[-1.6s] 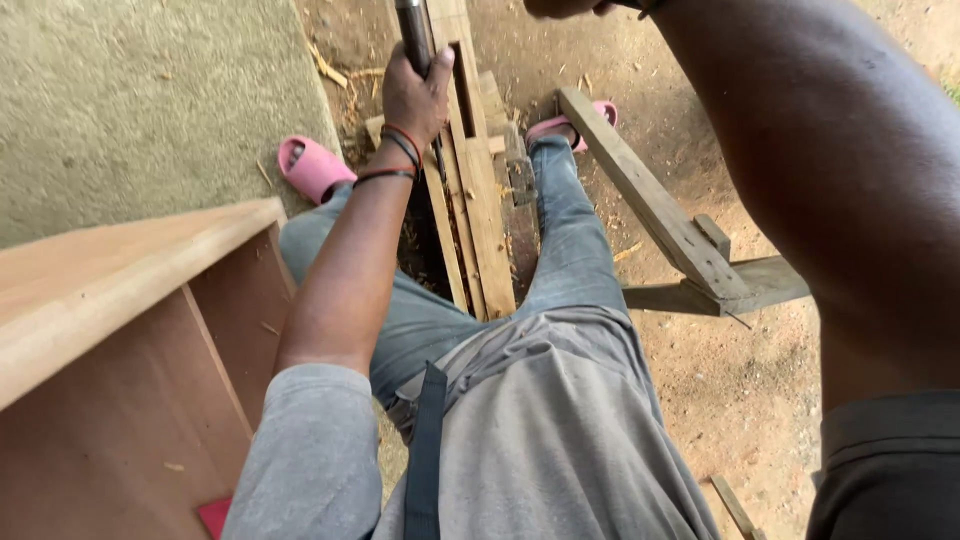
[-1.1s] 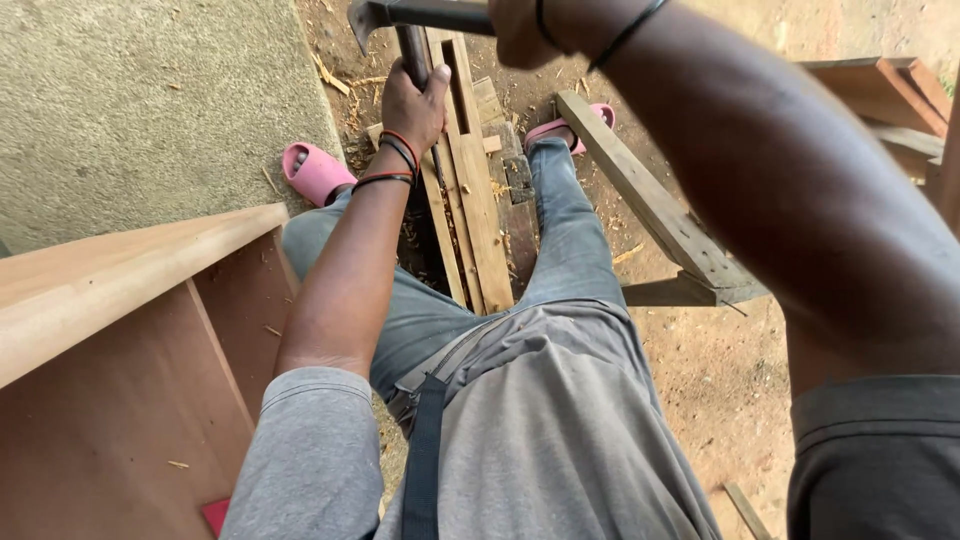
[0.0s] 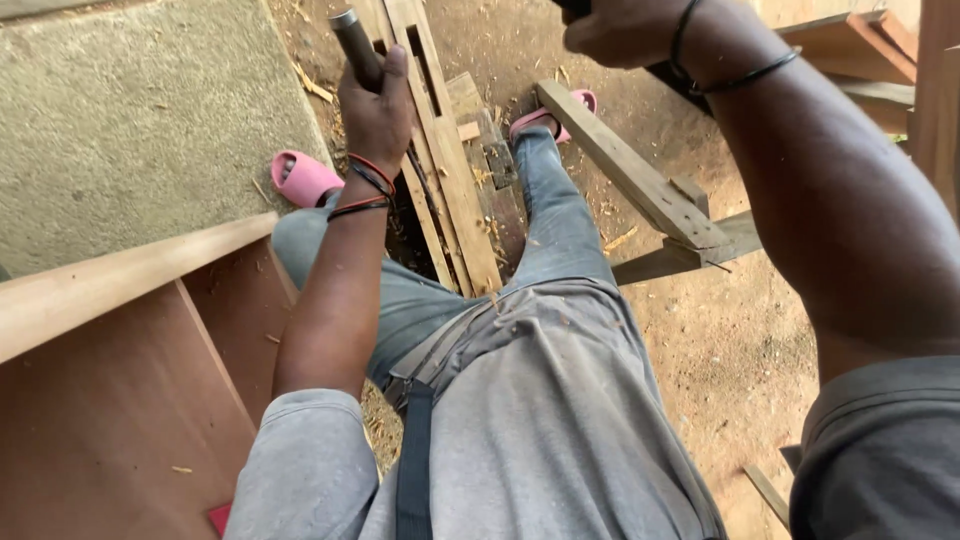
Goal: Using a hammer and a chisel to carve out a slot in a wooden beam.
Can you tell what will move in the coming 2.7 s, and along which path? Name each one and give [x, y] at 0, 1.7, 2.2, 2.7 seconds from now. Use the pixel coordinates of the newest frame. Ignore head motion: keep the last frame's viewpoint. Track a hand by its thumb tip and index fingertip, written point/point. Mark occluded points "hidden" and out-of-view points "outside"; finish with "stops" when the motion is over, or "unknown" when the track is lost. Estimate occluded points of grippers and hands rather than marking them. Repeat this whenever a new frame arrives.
claw hammer with black handle: [574, 8] hidden hidden [434, 24]
chisel with dark wooden handle: [366, 64] [397, 93] [374, 54] [408, 110]
left hand: [403, 56]/[401, 78] [420, 83]/[414, 109] [405, 43]/[397, 52] [432, 102]/[421, 120]

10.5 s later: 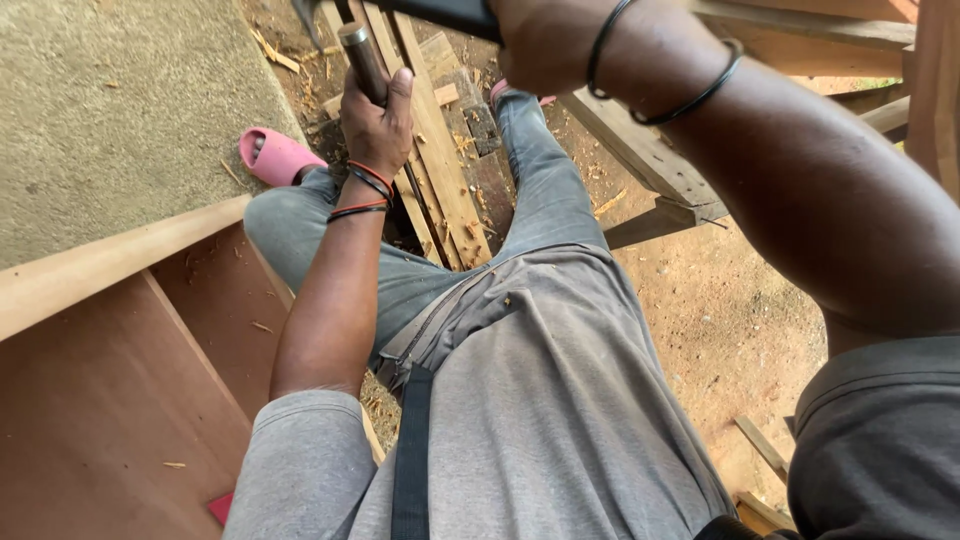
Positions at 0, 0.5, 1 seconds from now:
claw hammer with black handle: [423, 9] [450, 73] [556, 120]
chisel with dark wooden handle: [370, 75] [373, 116] [382, 133]
left hand: [407, 71]/[388, 84] [403, 103]/[397, 121] [421, 122]/[409, 129]
right hand: [502, 67]/[516, 47] [537, 118]/[547, 96] [576, 194]/[598, 182]

